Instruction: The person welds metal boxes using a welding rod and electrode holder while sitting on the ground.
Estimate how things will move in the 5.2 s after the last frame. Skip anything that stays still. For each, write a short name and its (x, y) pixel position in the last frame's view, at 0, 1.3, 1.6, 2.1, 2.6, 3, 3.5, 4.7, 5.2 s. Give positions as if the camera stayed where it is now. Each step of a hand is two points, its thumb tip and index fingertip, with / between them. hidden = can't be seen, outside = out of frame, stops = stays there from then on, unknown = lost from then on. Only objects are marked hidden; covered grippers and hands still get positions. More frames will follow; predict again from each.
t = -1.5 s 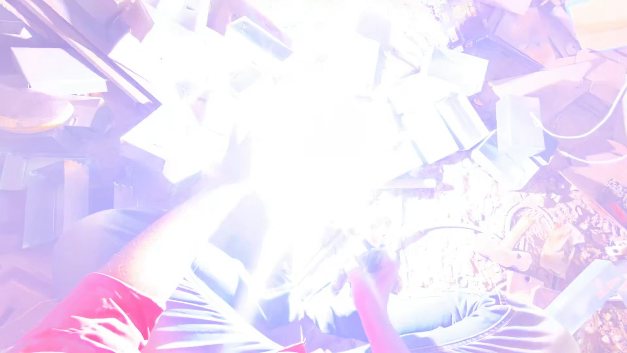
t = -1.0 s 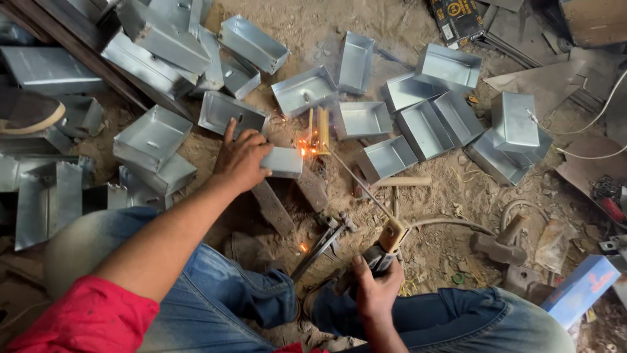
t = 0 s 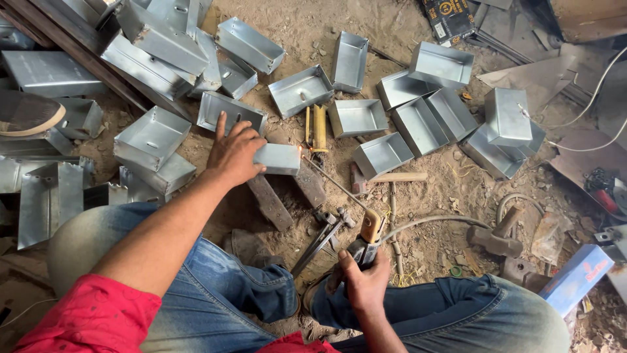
left hand: (264, 171)/(262, 143) (264, 168)/(263, 142) (263, 171)/(262, 145) (263, 170)/(263, 142) (263, 163)/(263, 141) (262, 168)/(263, 142) (252, 146)/(247, 128) (252, 144)/(247, 128) (259, 163)/(256, 130)
right hand: (342, 253)/(350, 255) (343, 253)/(349, 255) (343, 254)/(353, 246) (345, 258)/(353, 259) (338, 251)/(347, 253) (347, 255)/(357, 255) (345, 264)/(353, 267) stops

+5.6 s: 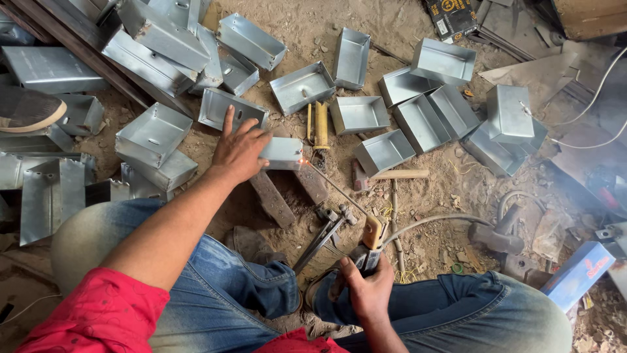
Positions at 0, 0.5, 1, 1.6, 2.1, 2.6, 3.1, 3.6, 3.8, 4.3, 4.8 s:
galvanized metal box with welded corners: (272, 153) (273, 154) (273, 156) (272, 154) (272, 154) (274, 153) (272, 155) (269, 159) (253, 150) (136, 109) (40, 192)
electrode holder with welding rod: (365, 255) (361, 252) (378, 253) (375, 251) (375, 248) (376, 247) (375, 244) (378, 240) (377, 240) (382, 233) (382, 228)
left hand: (264, 165)/(268, 134) (265, 163)/(268, 132) (266, 167)/(269, 130) (268, 170)/(269, 131) (267, 172)/(269, 132) (268, 169)/(270, 133) (269, 172)/(272, 137) (271, 164)/(272, 157) (253, 147)/(254, 142) (123, 117)/(118, 102) (37, 183)/(29, 176)
right hand: (344, 260)/(353, 261) (341, 257)/(350, 259) (358, 253)/(366, 255) (354, 251)/(362, 254) (354, 250)/(360, 253) (354, 248)/(361, 251) (352, 246)/(359, 248) (358, 241)/(364, 242) (356, 241)/(362, 242) (361, 232)/(365, 239) (364, 227)/(368, 229)

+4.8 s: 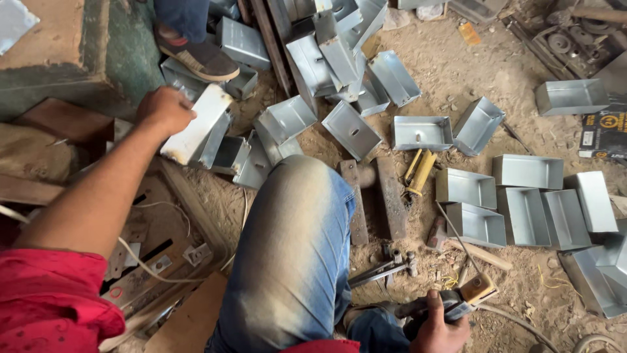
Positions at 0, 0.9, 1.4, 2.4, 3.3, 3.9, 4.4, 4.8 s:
electrode holder with welding rod: (453, 304) (454, 308) (497, 314) (565, 348) outside outside (550, 342) (538, 328)
galvanized metal box: (476, 225) (476, 225) (476, 225) (476, 225) (500, 236) (392, 206) (384, 190) (400, 198)
left hand: (196, 116)/(193, 108) (174, 82)/(183, 77) (315, 193)/(309, 172) (396, 274)/(409, 250) (481, 249)/(481, 245) (378, 185)/(383, 182) (365, 170)/(377, 166) (385, 203)/(409, 184)
right hand: (434, 292)/(436, 296) (435, 298)/(440, 299) (477, 303)/(482, 309) (548, 332)/(541, 334) (562, 346)/(555, 347) (551, 335)/(543, 334) (527, 322)/(528, 328) (514, 316)/(520, 318)

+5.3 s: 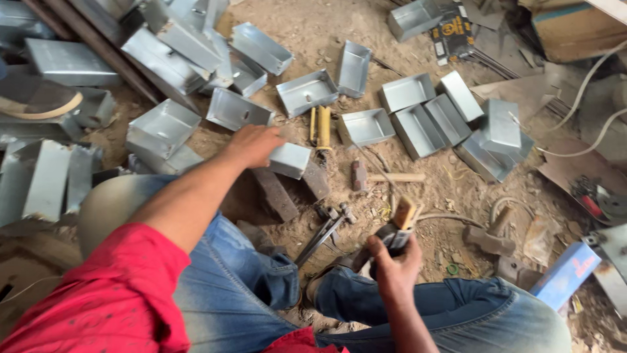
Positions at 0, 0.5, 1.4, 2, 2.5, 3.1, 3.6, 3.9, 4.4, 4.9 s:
electrode holder with welding rod: (394, 236) (399, 235) (410, 238) (396, 232) (426, 224) (421, 242) stops
galvanized metal box: (279, 157) (275, 159) (287, 157) (274, 159) (278, 163) (271, 174) (268, 165) (279, 168) (286, 168) (288, 168)
small metal-handled hammer: (323, 236) (323, 236) (323, 236) (323, 236) (323, 236) (323, 236) (331, 241) (350, 234) (306, 207) (310, 198)
left hand: (266, 163)/(281, 144) (258, 166)/(274, 144) (265, 166)/(282, 135) (259, 168)/(275, 143) (267, 178)/(281, 150) (267, 189)/(270, 172) (274, 197)/(272, 180) (285, 196)/(280, 135) (286, 199)/(279, 144) (288, 199)/(279, 145)
right hand: (371, 239)/(382, 238) (359, 239)/(374, 232) (376, 235)/(385, 234) (355, 235)/(373, 229) (417, 234)/(423, 224) (332, 235)/(344, 237) (324, 240)/(335, 249) (341, 239)/(344, 245) (314, 236)/(316, 215) (316, 226)/(315, 217)

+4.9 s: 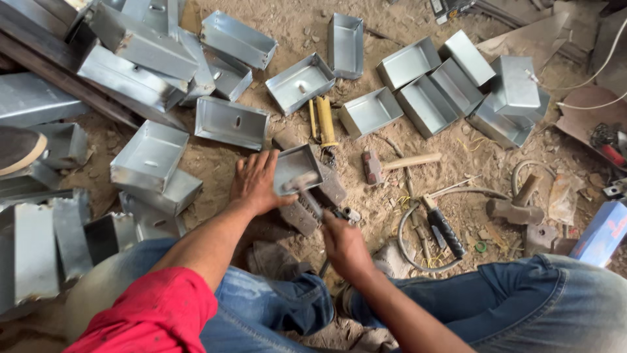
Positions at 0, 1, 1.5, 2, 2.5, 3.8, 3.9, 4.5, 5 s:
galvanized metal box: (286, 172) (278, 178) (278, 170) (275, 172) (273, 171) (274, 173) (276, 173) (274, 167) (272, 166)
small metal-handled hammer: (315, 206) (362, 210) (380, 188) (332, 192) (328, 176) (367, 199) (379, 192) (345, 189) (336, 182)
left hand: (292, 205)/(272, 150) (285, 178)/(287, 159) (296, 190)/(284, 154) (297, 191)/(284, 157) (296, 190)/(282, 156) (293, 193)/(285, 160) (293, 190)/(286, 159) stops
right hand: (327, 230)/(324, 219) (354, 213)/(347, 207) (382, 186)/(367, 183) (336, 196)/(323, 199) (336, 191)/(332, 191) (360, 208)/(354, 209) (369, 199)/(355, 202) (342, 187)/(330, 196) (334, 182)/(324, 192)

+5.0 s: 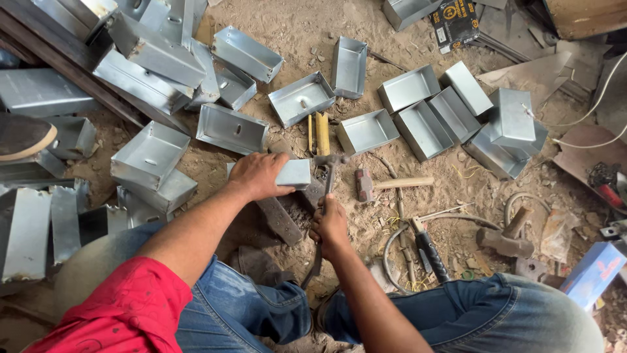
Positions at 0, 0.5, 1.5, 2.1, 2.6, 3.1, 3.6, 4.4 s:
electrode holder with welding rod: (428, 249) (428, 249) (421, 244) (455, 238) (387, 249) (388, 241) (397, 250) (397, 253)
small metal-handled hammer: (327, 194) (353, 229) (336, 270) stops
left hand: (292, 195)/(283, 166) (292, 190)/(283, 162) (305, 259)/(310, 223) (385, 290)/(369, 243) (350, 289)/(329, 267) (261, 207)/(258, 161) (258, 192)/(258, 161) (260, 194)/(261, 162)
right hand: (330, 195)/(319, 204) (344, 231)/(348, 236) (412, 252)/(425, 244) (456, 227)/(439, 203) (358, 240)/(373, 230) (360, 241)/(373, 237) (366, 254)/(376, 248) (366, 255)/(377, 248)

